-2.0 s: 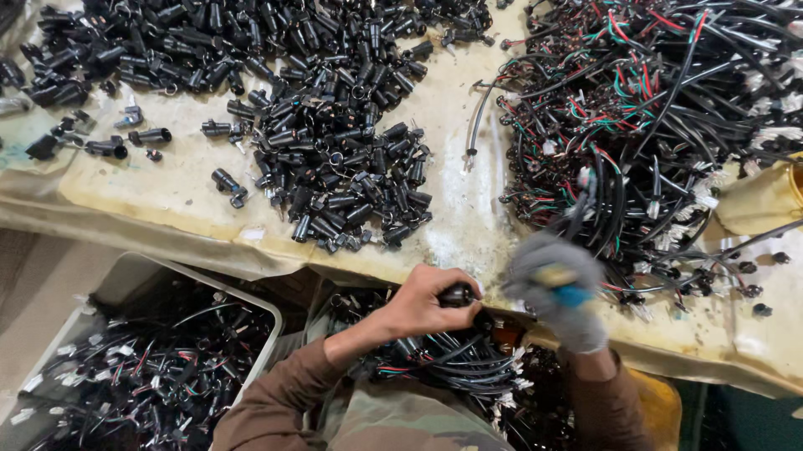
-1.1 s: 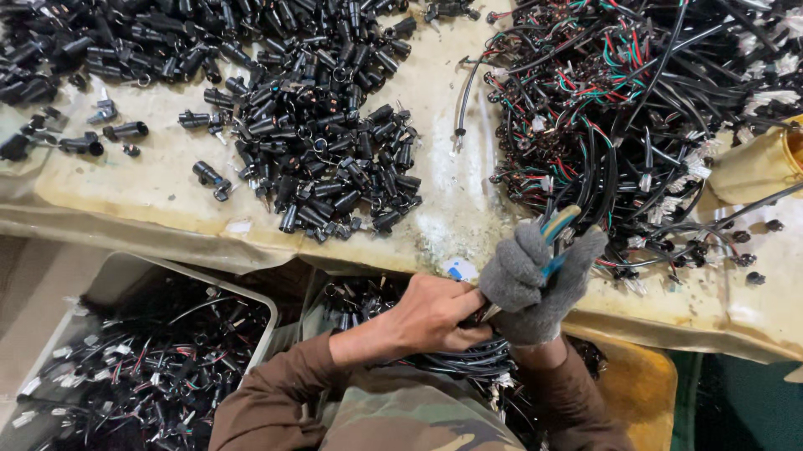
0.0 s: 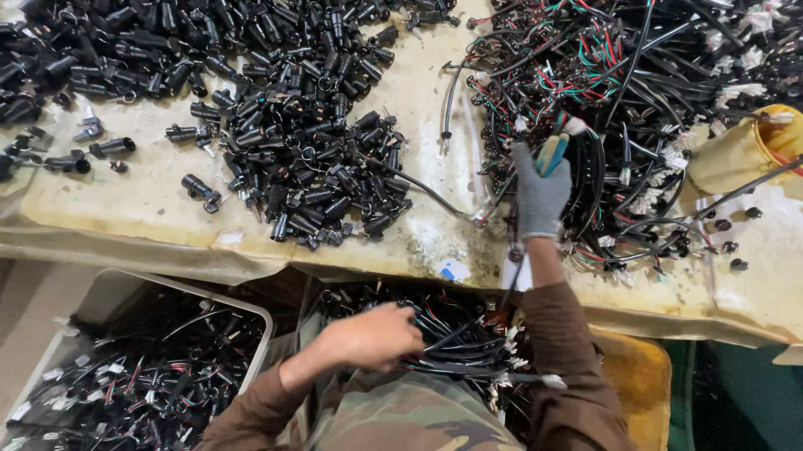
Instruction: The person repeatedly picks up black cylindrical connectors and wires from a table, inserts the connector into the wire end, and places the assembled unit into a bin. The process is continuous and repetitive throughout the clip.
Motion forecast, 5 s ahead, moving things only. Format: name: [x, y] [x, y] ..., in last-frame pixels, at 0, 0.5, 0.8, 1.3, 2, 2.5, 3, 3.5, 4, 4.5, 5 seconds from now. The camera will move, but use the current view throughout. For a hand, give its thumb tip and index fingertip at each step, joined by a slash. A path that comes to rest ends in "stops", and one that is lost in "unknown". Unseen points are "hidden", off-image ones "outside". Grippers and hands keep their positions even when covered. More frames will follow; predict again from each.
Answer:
blue and yellow handled pliers: [550, 155] [423, 204] [491, 179] [436, 206] [435, 248] [453, 243] [449, 280] [526, 311] [533, 238] [470, 246] [438, 243]
black cylindrical connector: hidden hidden hidden [363, 210] [388, 263] [401, 259] [421, 292] [455, 353] [392, 338] hidden hidden
black cable with coloured leads: hidden hidden [475, 100] [503, 145] [536, 198] [527, 187] [449, 219] [481, 273] [458, 356] hidden hidden
black cable with coloured leads: hidden hidden hidden hidden hidden hidden hidden hidden hidden [506, 190] [493, 178]
left hand: [396, 371]/[420, 361] [416, 373]/[427, 354] [382, 247]/[378, 219] [379, 216]/[368, 199] [386, 258]/[397, 261] [422, 273]/[428, 254] [435, 313]/[425, 296] [465, 367]/[455, 346] [401, 346]/[421, 334] [400, 235]/[405, 231] [398, 183]/[399, 161]
right hand: [519, 149]/[535, 164] [428, 203]/[436, 195] [475, 187]/[491, 169] [429, 212]/[437, 194] [447, 243]/[447, 237] [444, 251]/[449, 232] [420, 290]/[428, 268] [568, 325]/[519, 334] [495, 243]/[509, 229] [461, 246]/[453, 232] [446, 251]/[443, 236]

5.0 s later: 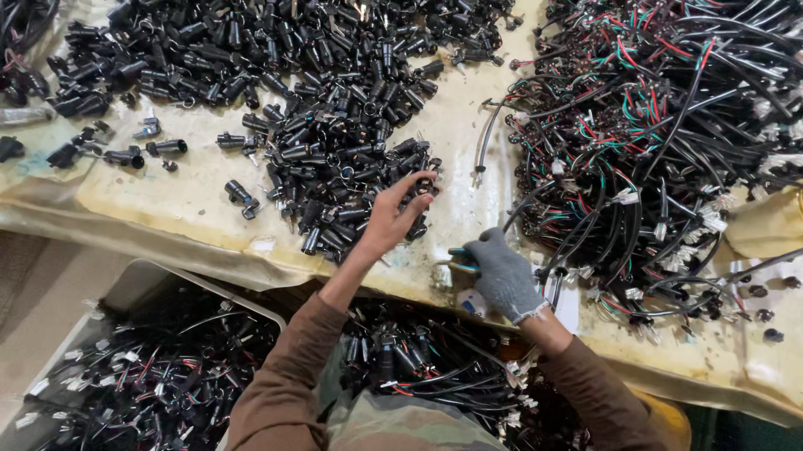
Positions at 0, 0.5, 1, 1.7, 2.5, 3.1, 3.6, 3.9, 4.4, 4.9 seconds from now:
blue and yellow handled pliers: [462, 262] [529, 289] [530, 301] [572, 308] [623, 189] [500, 221] [554, 211] [486, 258] [468, 265] [478, 263]
black cylindrical connector: [423, 187] [446, 283] [450, 299] [473, 353] hidden hidden hidden hidden hidden hidden
black cable with coloured leads: [524, 204] [543, 232] [459, 244] [483, 282] hidden hidden hidden hidden hidden hidden
black cylindrical connector: hidden hidden hidden hidden hidden hidden hidden hidden [439, 230] [438, 271]
black cable with coloured leads: hidden hidden hidden hidden hidden hidden hidden [551, 206] [519, 217] [526, 220]
left hand: [431, 199]/[433, 178] [463, 298]/[469, 279] [464, 307]/[463, 296] [485, 374]/[482, 352] [472, 371]/[478, 324] [442, 398]/[453, 371] [434, 316]/[441, 293] [448, 187]/[439, 172] [437, 216]/[447, 208] [439, 259]/[450, 270]
right hand: [469, 271]/[467, 256] [481, 289]/[492, 273] [468, 304]/[490, 292] [577, 300]/[546, 327] [577, 193]/[584, 201] [482, 216]/[498, 205] [524, 202]/[528, 193] [480, 259]/[487, 247] [474, 273]/[474, 256] [477, 264]/[484, 253]

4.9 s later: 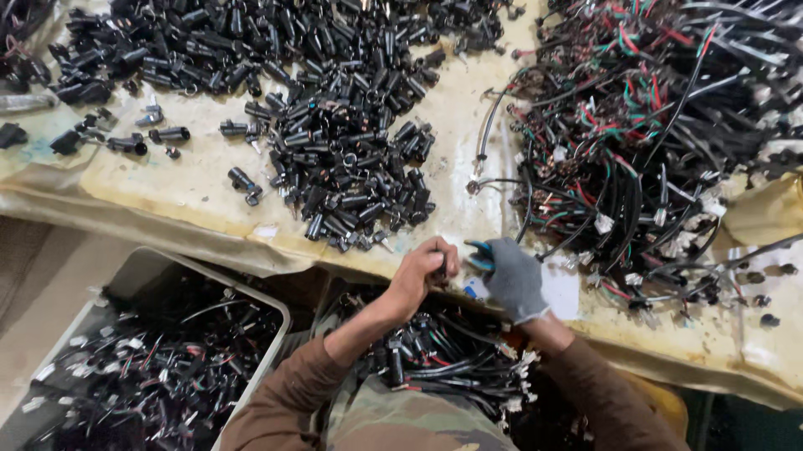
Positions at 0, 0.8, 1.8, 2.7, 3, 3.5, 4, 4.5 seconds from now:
blue and yellow handled pliers: [479, 257] [560, 329] [461, 193] [468, 261] [533, 291] [514, 308] [556, 332] [583, 213]
black cylindrical connector: [439, 266] [453, 339] hidden hidden hidden hidden hidden hidden
black cable with coloured leads: [527, 213] [480, 267] hidden hidden hidden hidden hidden hidden
black cylindrical connector: hidden hidden hidden [434, 250] [442, 289] [444, 314] [459, 355] [407, 353]
black cable with coloured leads: hidden hidden hidden [531, 213] [571, 232] [465, 246] [474, 271] [470, 322]
left hand: [441, 254]/[451, 264] [467, 350]/[465, 334] [412, 382]/[440, 359] [463, 255]/[435, 231] [463, 305]/[462, 290] [462, 327]/[457, 310] [479, 372]/[476, 354] [431, 369]/[436, 353]
right hand: [478, 258]/[485, 247] [520, 318]/[515, 317] [460, 198]/[468, 187] [469, 263]/[471, 250] [479, 291]/[489, 278] [454, 316]/[479, 303] [564, 329]/[527, 343] [574, 193]/[567, 209]

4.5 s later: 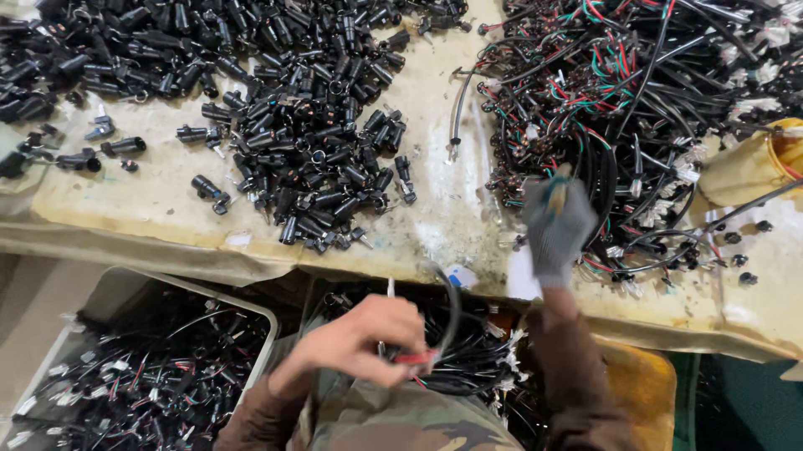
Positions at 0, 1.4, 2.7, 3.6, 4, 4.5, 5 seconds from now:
blue and yellow handled pliers: [557, 194] [435, 254] [507, 306] [523, 300] [553, 320] [538, 322] [530, 320]
black cylindrical connector: hidden [382, 229] [437, 321] [436, 315] [451, 349] [400, 364] hidden
black cable with coloured leads: hidden hidden [439, 287] [384, 291] [439, 300] [493, 358] hidden
left hand: [416, 363]/[421, 347] [402, 239]/[382, 215] [450, 326]/[449, 307] [450, 326]/[439, 309] [468, 360]/[457, 339] [409, 386]/[437, 376] [433, 384]/[434, 346]
right hand: [547, 175]/[542, 191] [444, 268]/[436, 248] [454, 309]/[468, 297] [486, 296]/[485, 296] [550, 319]/[516, 336] [524, 317]/[544, 331] [513, 321]/[532, 321]

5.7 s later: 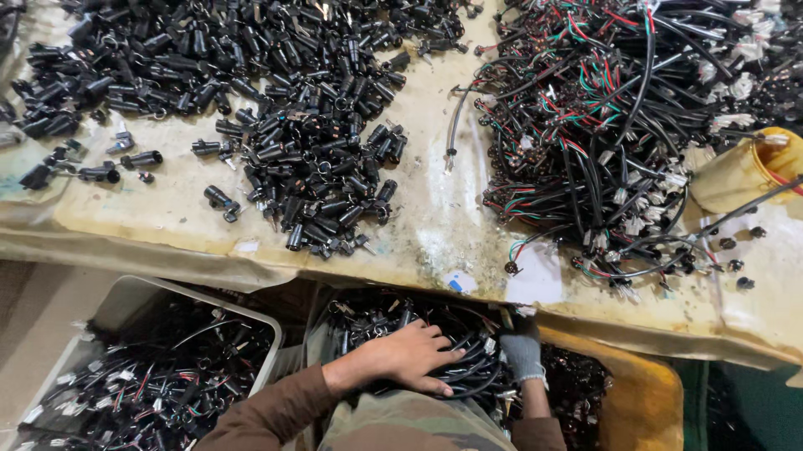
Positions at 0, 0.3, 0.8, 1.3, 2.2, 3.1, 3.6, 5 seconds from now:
blue and yellow handled pliers: [512, 321] [524, 332] [564, 374] [531, 331] [460, 239] [458, 249] [459, 267] [480, 247]
black cylindrical connector: hidden hidden hidden hidden [399, 189] [413, 253] [427, 281] hidden
black cable with coloured leads: hidden hidden hidden [592, 288] hidden [520, 205] [419, 227] hidden
left hand: [447, 396]/[462, 353] [448, 398]/[464, 354] [456, 384]/[464, 327] [416, 156]/[390, 119] [417, 195]/[407, 171] [432, 264]/[431, 254] [438, 304]/[428, 289] [394, 212]/[392, 205]
right hand: [505, 328]/[503, 320] [505, 325]/[512, 331] [560, 352]/[559, 355] [630, 272]/[638, 263] [457, 220]/[459, 221] [461, 249]/[466, 239] [434, 269]/[449, 252] [464, 250]/[473, 237]

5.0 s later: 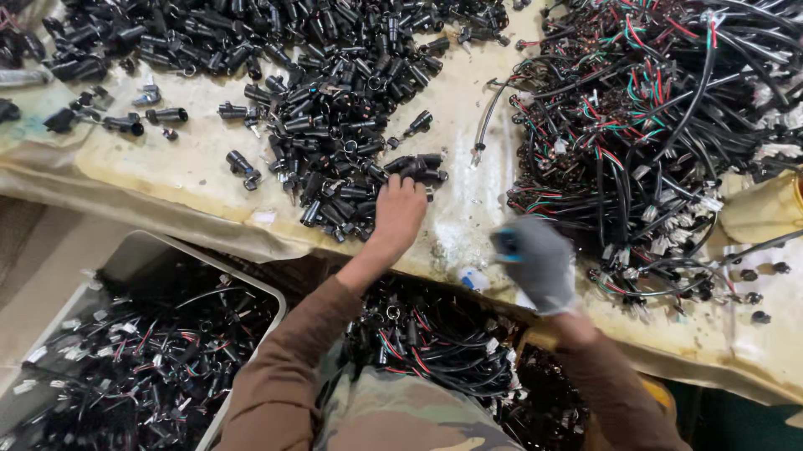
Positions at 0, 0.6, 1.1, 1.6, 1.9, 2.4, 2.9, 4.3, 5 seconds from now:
blue and yellow handled pliers: [506, 246] [484, 253] [492, 301] [574, 317] [548, 344] [548, 215] [511, 235] [486, 293] [545, 292]
black cylindrical connector: hidden [438, 241] [452, 302] [472, 350] [461, 342] hidden hidden hidden hidden
black cable with coloured leads: hidden [556, 230] [458, 237] [473, 265] [469, 265] [470, 347] hidden hidden hidden
black cylindrical connector: hidden hidden hidden hidden hidden [425, 154] [421, 151] [445, 297] [463, 325]
black cable with coloured leads: hidden hidden hidden hidden hidden hidden hidden [458, 241] [486, 254]
left hand: [418, 200]/[416, 192] [432, 226]/[446, 241] [465, 325]/[474, 306] [480, 357]/[477, 338] [484, 361]/[476, 338] [424, 373]/[457, 349] [430, 195]/[431, 170] [455, 313]/[446, 295] [462, 343]/[461, 324]
right hand: [488, 247]/[500, 235] [480, 260]/[490, 247] [478, 320]/[476, 294] [580, 317]/[553, 332] [527, 353]/[506, 351] [541, 206]/[541, 196] [502, 239]/[509, 225] [460, 289]/[472, 274] [513, 285]/[510, 304]

